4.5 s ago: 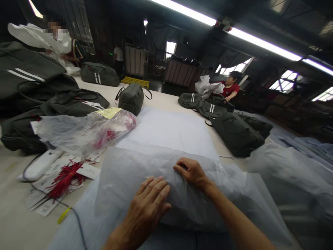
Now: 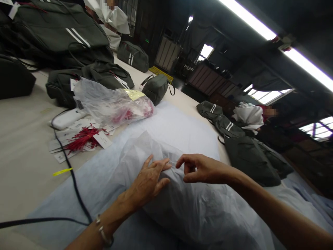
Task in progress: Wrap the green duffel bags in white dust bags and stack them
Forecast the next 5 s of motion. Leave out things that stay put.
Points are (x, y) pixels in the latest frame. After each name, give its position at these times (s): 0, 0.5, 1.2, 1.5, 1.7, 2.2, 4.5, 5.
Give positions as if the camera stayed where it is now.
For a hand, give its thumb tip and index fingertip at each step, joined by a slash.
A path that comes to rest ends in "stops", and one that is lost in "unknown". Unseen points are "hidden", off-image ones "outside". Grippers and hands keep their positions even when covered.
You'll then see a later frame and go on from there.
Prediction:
green duffel bag in white dust bag: (185, 201) (182, 196) (185, 196) (186, 201) (190, 206) (188, 208) (203, 185) (271, 200)
left hand: (167, 179)/(171, 162) (163, 182)/(174, 171) (163, 188)/(173, 176) (161, 183)/(171, 168) (159, 183)/(171, 169) (161, 176)/(163, 159) unknown
right hand: (186, 181)/(177, 171) (173, 172)/(172, 164) (178, 160)/(177, 144) (172, 171)/(174, 146) (169, 189)/(173, 148) (162, 197)/(168, 165) (229, 178)/(216, 171) outside

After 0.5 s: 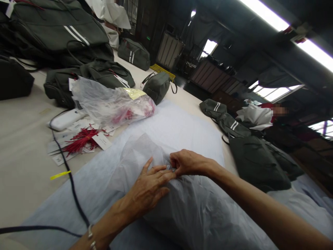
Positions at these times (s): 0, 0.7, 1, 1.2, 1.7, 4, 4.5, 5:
green duffel bag in white dust bag: (185, 205) (188, 204) (190, 211) (194, 217) (192, 219) (208, 193) (288, 212) outside
left hand: (164, 188)/(176, 176) (164, 195)/(175, 182) (162, 189)/(173, 174) (160, 190)/(173, 175) (162, 181)/(164, 162) unknown
right hand: (175, 178)/(174, 168) (180, 164)/(179, 146) (174, 176)/(176, 148) (171, 197)/(175, 151) (163, 206)/(170, 171) (238, 186)/(222, 176) outside outside

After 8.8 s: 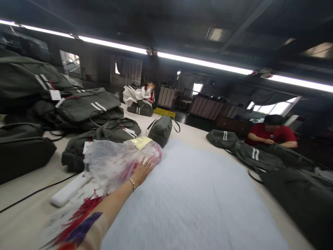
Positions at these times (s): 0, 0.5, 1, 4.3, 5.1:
clear plastic bag of red tag strings: (124, 160) (142, 152) (138, 149) stops
left hand: (148, 169)/(154, 166) (148, 164)/(152, 160) (154, 179)/(157, 172) (174, 223)/(176, 207) outside/(156, 246)

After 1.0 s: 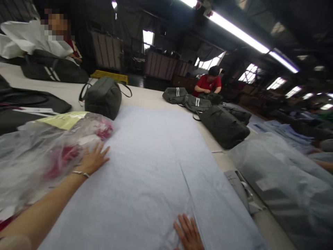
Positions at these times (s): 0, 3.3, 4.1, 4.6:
left hand: (104, 158)/(107, 150) (136, 181)/(137, 168) (120, 225)/(122, 206) (167, 160)/(163, 148)
right hand: (175, 246)/(172, 227) (156, 242)/(162, 216) (171, 219)/(168, 211) (185, 164)/(188, 156)

